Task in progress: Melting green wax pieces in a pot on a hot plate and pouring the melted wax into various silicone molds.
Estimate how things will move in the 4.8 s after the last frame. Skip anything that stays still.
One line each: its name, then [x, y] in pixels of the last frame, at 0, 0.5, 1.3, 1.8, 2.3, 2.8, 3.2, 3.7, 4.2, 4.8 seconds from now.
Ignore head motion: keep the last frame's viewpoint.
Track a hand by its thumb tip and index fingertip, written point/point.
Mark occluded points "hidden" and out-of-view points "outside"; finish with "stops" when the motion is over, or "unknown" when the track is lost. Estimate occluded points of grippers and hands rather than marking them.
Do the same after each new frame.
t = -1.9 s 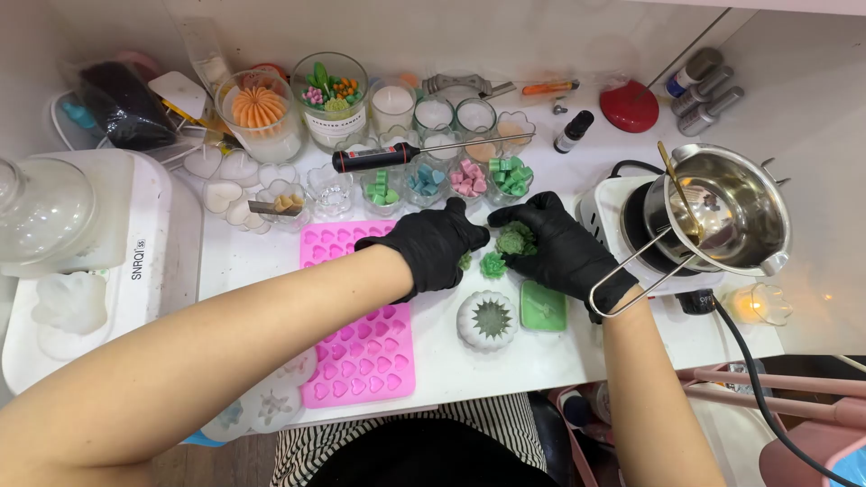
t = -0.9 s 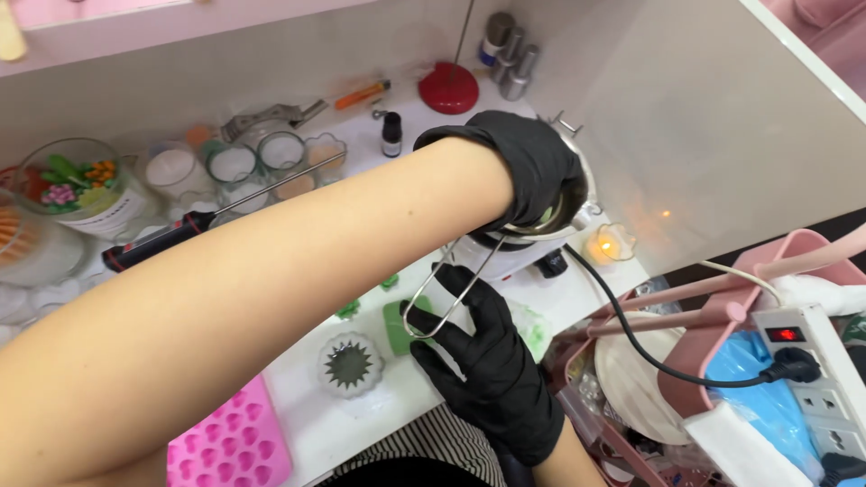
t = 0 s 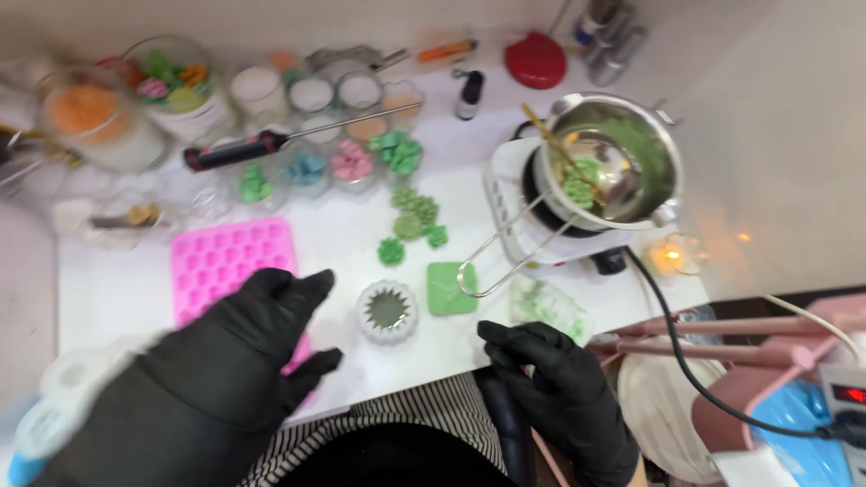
white ribbed round silicone mold: [387, 311] [355, 317] [259, 385] outside outside outside outside outside outside outside
left hand: [316, 363]/[324, 295] [362, 367]/[304, 282] [260, 441]/[180, 380] outside outside outside unknown
right hand: [495, 382]/[485, 330] [374, 367]/[350, 281] [303, 417]/[224, 350] outside outside outside outside outside outside outside

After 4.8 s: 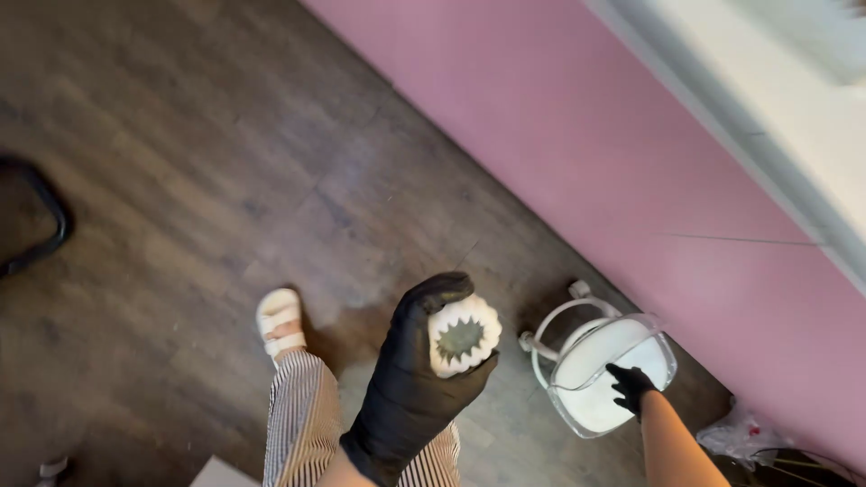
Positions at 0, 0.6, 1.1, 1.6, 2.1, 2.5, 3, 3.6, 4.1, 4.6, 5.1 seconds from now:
white ribbed round silicone mold: [463, 337] [406, 359] [315, 345] [268, 350] [196, 363] [304, 339] [304, 353] [323, 357] [410, 208] stops
clear rolling chair with white seat: [612, 375] [668, 356] [607, 326] [598, 326] [512, 284] [378, 262] [312, 365] [328, 340] [456, 176] stops
left hand: [494, 358]/[461, 290] [398, 345]/[355, 292] [332, 343]/[290, 304] [290, 347]/[243, 316] [225, 356]/[153, 337] [301, 344]/[260, 320] [313, 351]/[281, 338] [332, 357]/[304, 338] [329, 415]/[283, 412] outside [230, 405]/[221, 404]
right hand: [603, 363]/[626, 364] [696, 338]/[702, 349] [650, 252]/[695, 232] [640, 242]/[653, 275] [489, 258]/[525, 230] [445, 349]/[404, 340] [421, 354]/[399, 362] [442, 354]/[410, 361] [459, 342]/[426, 337] [434, 276]/[415, 271] [431, 302]/[419, 294]

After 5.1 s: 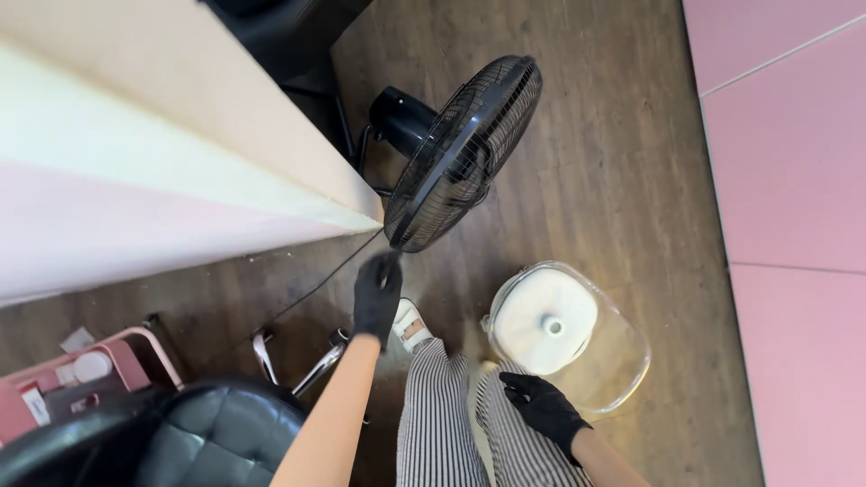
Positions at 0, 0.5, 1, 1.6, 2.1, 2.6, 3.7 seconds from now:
black floor fan: [457, 153] [496, 239] [490, 249] [527, 245] [546, 209] [561, 166] [517, 355]
black padded office chair: [189, 440] hidden hidden hidden hidden hidden outside
left hand: [396, 269]/[390, 262] [434, 200]/[433, 181] [424, 189]/[420, 171] [465, 188]/[457, 177] [486, 170]/[467, 161] [539, 99]/[534, 92] [517, 446]/[513, 455]
right hand: [514, 395]/[508, 381] [517, 407]/[515, 394] [556, 417]/[551, 410] [546, 438]/[542, 427] [507, 434]/[505, 428] [446, 442]/[446, 439] outside

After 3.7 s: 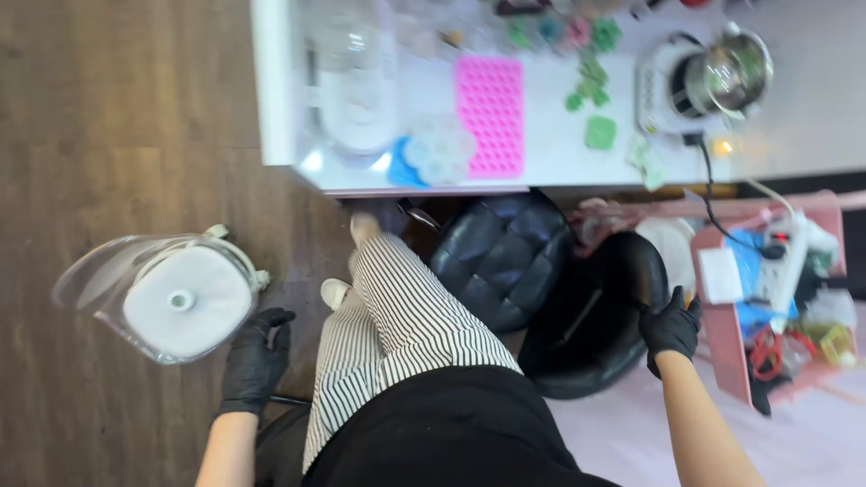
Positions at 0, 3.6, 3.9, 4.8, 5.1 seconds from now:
gold stirring spoon: hidden [669, 105] [690, 141] [697, 163] [698, 161]
black padded office chair: [548, 298] [595, 238] stops
right hand: [637, 305]/[670, 283] [663, 110]/[675, 102] [696, 125]/[700, 127] [697, 164]/[701, 157] [699, 166]/[704, 154]

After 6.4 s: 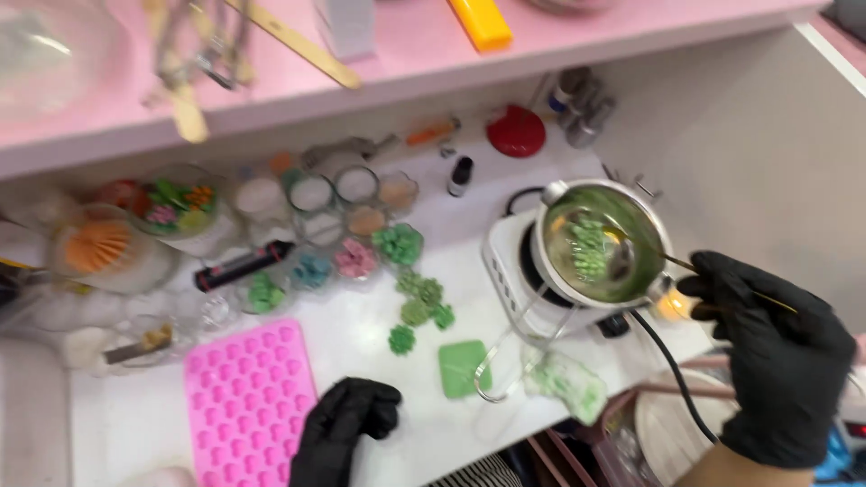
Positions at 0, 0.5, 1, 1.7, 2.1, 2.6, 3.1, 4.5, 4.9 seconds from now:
gold stirring spoon: [697, 269] [677, 279] [670, 294] [653, 255] [644, 262] [625, 258] [690, 259] [689, 249] [667, 251]
left hand: [363, 399]/[387, 399] [358, 400]/[380, 392] [354, 400]/[372, 397] [351, 395]/[372, 398] [349, 393]/[368, 395] [344, 388]/[365, 392] stops
right hand: [726, 290]/[712, 268] [713, 301]/[714, 282] [662, 290]/[665, 280] [663, 252]/[663, 248] [655, 260]/[653, 256] [643, 252]/[637, 250] [706, 261]/[705, 249] [711, 245]/[718, 236] [718, 235]/[696, 239]

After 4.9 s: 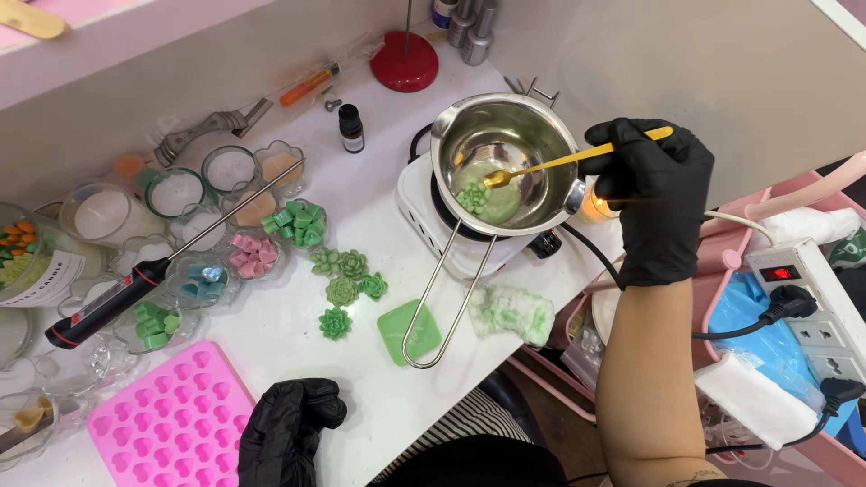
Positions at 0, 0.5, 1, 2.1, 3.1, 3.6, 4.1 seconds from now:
gold stirring spoon: [576, 157] [609, 148] [575, 152] [589, 147] [612, 151] [561, 162] [563, 165]
right hand: [622, 124]/[603, 135] [649, 115]/[644, 124] [622, 113]/[601, 129] [616, 126]/[612, 125] [651, 131]/[637, 136] [580, 156]/[574, 151] [572, 159]/[568, 152]

